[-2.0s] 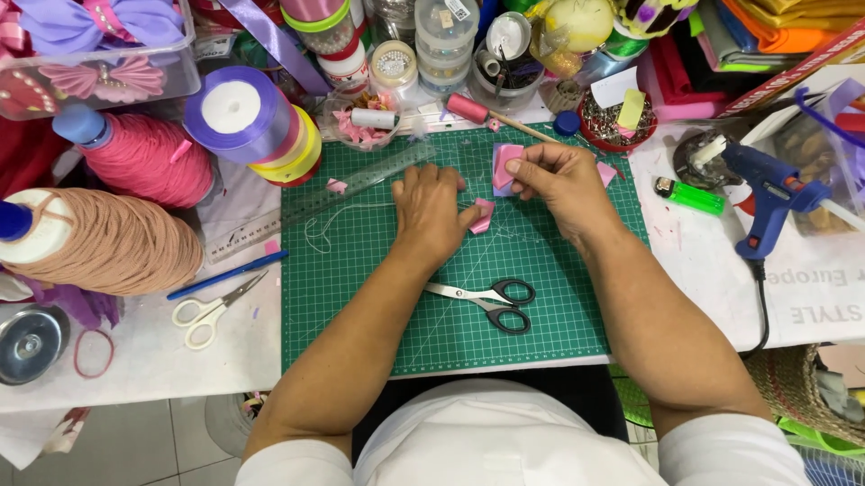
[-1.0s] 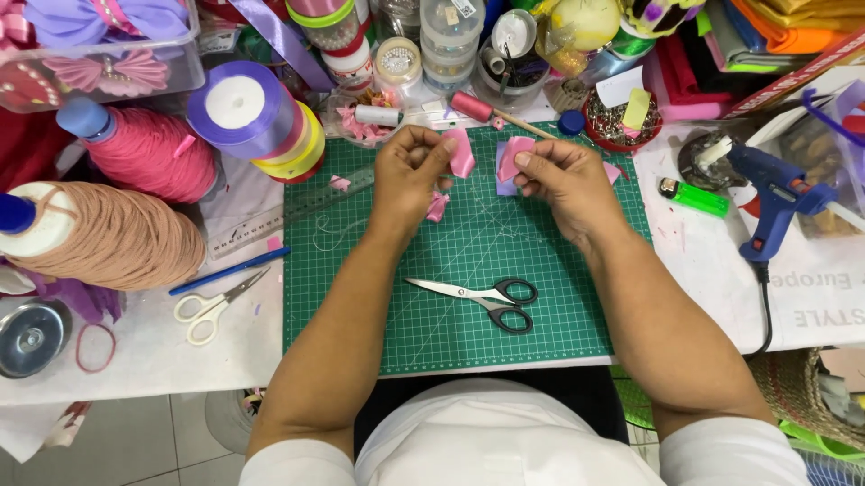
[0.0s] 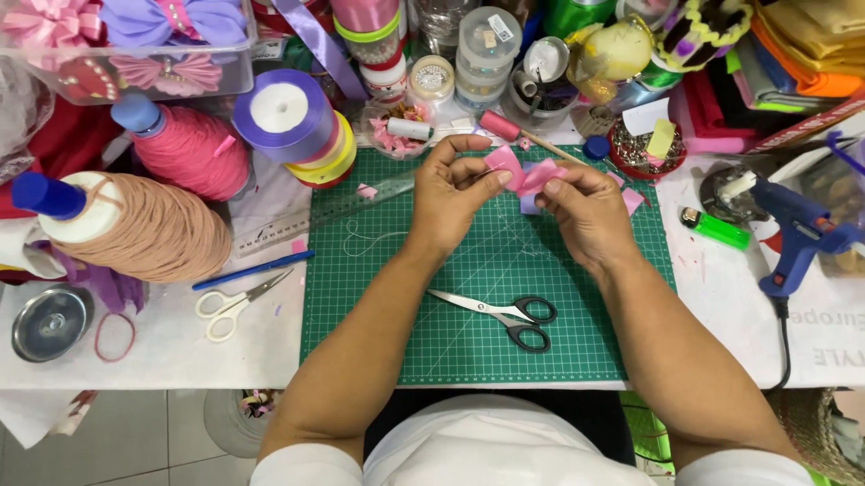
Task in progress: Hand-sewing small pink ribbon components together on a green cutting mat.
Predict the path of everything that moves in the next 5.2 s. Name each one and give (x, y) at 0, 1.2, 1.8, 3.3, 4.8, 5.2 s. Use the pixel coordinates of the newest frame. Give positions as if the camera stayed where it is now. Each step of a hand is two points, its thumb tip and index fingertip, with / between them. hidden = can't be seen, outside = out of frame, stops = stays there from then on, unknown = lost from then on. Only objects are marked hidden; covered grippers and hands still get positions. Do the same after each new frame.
folded pink ribbon petal: (539, 175) (525, 193) (522, 194) (525, 193) (519, 191) (518, 192)
folded pink ribbon petal: (504, 167) (511, 190) stops
left hand: (510, 174)/(487, 143) (509, 196)/(503, 156) (510, 204)/(501, 164) (507, 192)/(496, 152) stops
right hand: (544, 183)/(551, 180) (523, 190)/(528, 192) (519, 193)/(523, 193) (524, 189)/(528, 185) (515, 196)/(527, 168) (515, 190)/(517, 182)

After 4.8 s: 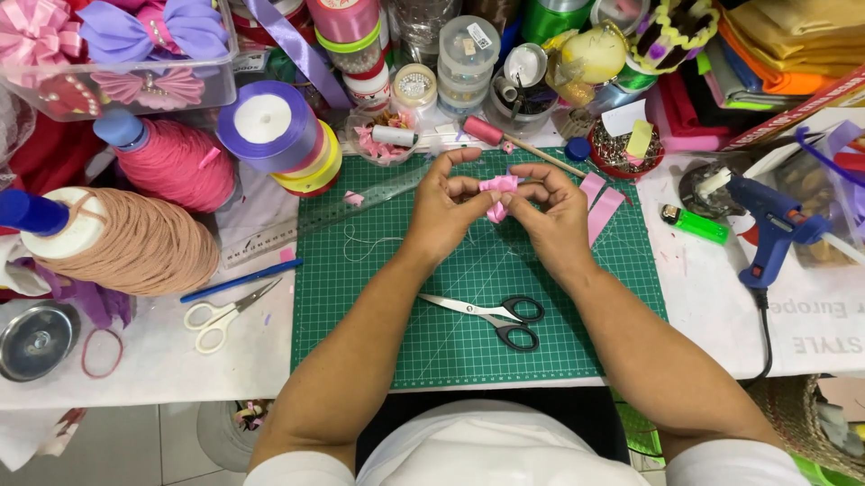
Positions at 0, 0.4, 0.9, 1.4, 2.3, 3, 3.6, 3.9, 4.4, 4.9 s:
left hand: (499, 196)/(480, 155) (497, 196)/(476, 154) (498, 198)/(476, 156) (498, 196)/(476, 158) (500, 193)/(469, 155) (490, 192)/(463, 145) (493, 196)/(467, 139) stops
right hand: (499, 198)/(509, 170) (498, 192)/(500, 184) (502, 188)/(501, 187) (500, 186)/(499, 187) (490, 198)/(492, 190) (501, 192)/(504, 184) stops

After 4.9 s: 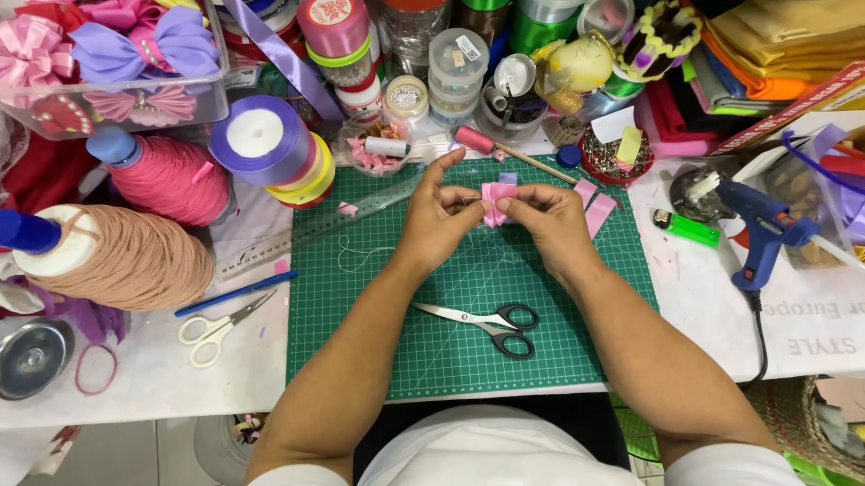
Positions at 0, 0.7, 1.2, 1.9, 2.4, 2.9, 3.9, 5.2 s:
left hand: (487, 206)/(463, 151) (484, 203)/(453, 150) (486, 206)/(456, 151) (488, 205)/(456, 152) (486, 205)/(453, 146) (487, 203)/(440, 141) (490, 208)/(451, 146) (486, 206)/(439, 149)

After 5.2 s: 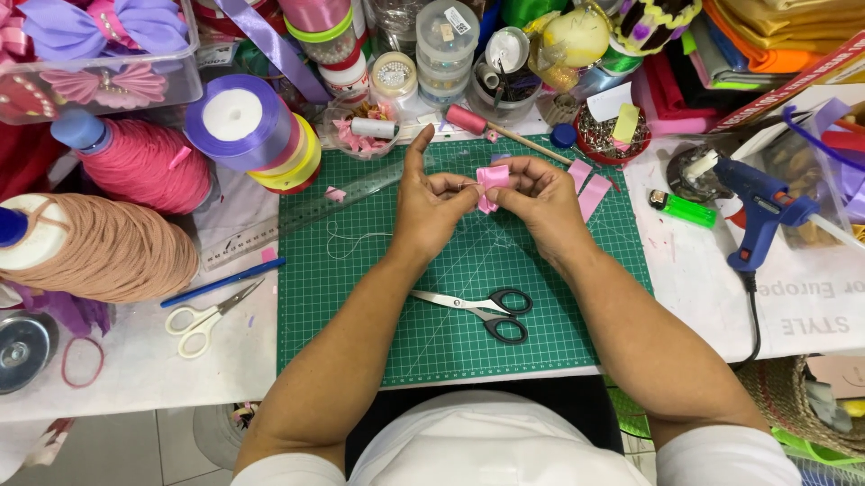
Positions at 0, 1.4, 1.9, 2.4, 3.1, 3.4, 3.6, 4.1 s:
folded pink ribbon petal: (495, 185) (485, 216) (491, 235) (497, 195) (496, 193) (478, 161) (474, 157) (485, 163)
left hand: (477, 190)/(428, 131) (476, 209)/(456, 139) (481, 236)/(477, 163) (484, 199)/(452, 129) (487, 194)/(445, 132) (466, 168)/(414, 125) (464, 164)/(409, 127) (472, 171)/(414, 134)
right hand: (482, 194)/(489, 162) (480, 228)/(476, 181) (492, 251)/(473, 212) (499, 201)/(488, 170) (498, 185)/(492, 166) (520, 170)/(512, 165) (485, 190)/(489, 182) (470, 191)/(477, 185)

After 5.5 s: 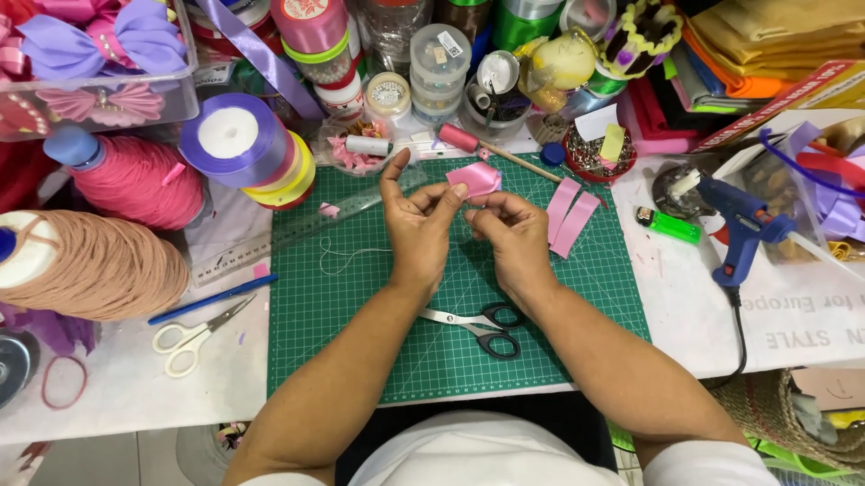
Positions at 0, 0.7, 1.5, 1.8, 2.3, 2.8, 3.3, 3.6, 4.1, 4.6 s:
left hand: (463, 188)/(406, 154) (460, 187)/(408, 157) (460, 191)/(420, 168) (460, 191)/(423, 165) (469, 190)/(417, 149) (467, 193)/(411, 150) (466, 191)/(416, 152) (464, 194)/(420, 151) (468, 194)/(425, 147) (471, 196)/(425, 145)

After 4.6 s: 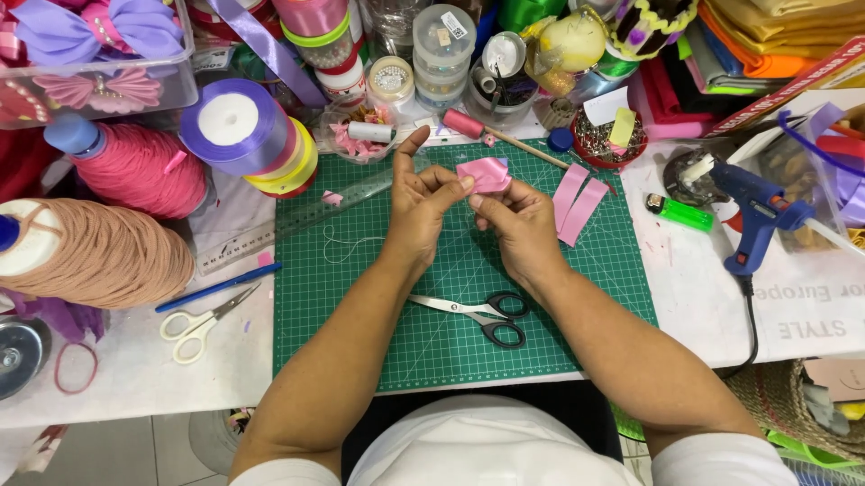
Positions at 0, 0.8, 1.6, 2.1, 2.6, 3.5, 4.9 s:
folded pink ribbon petal: (484, 175) (472, 197) (478, 211) stops
pink ribbon strip: (568, 193) (568, 193) (555, 210) (562, 169) (544, 149) (463, 185) (460, 168)
sewing needle with white thread: (472, 194) (576, 155) hidden hidden hidden hidden hidden
left hand: (474, 182)/(428, 130) (457, 198)/(438, 130) (459, 184)/(470, 165) unknown
right hand: (468, 198)/(475, 193) (578, 163)/(573, 149) (550, 227)/(558, 210) (568, 185)/(565, 184) (568, 150)/(564, 128) (480, 191)/(478, 186) (465, 203)/(471, 191)

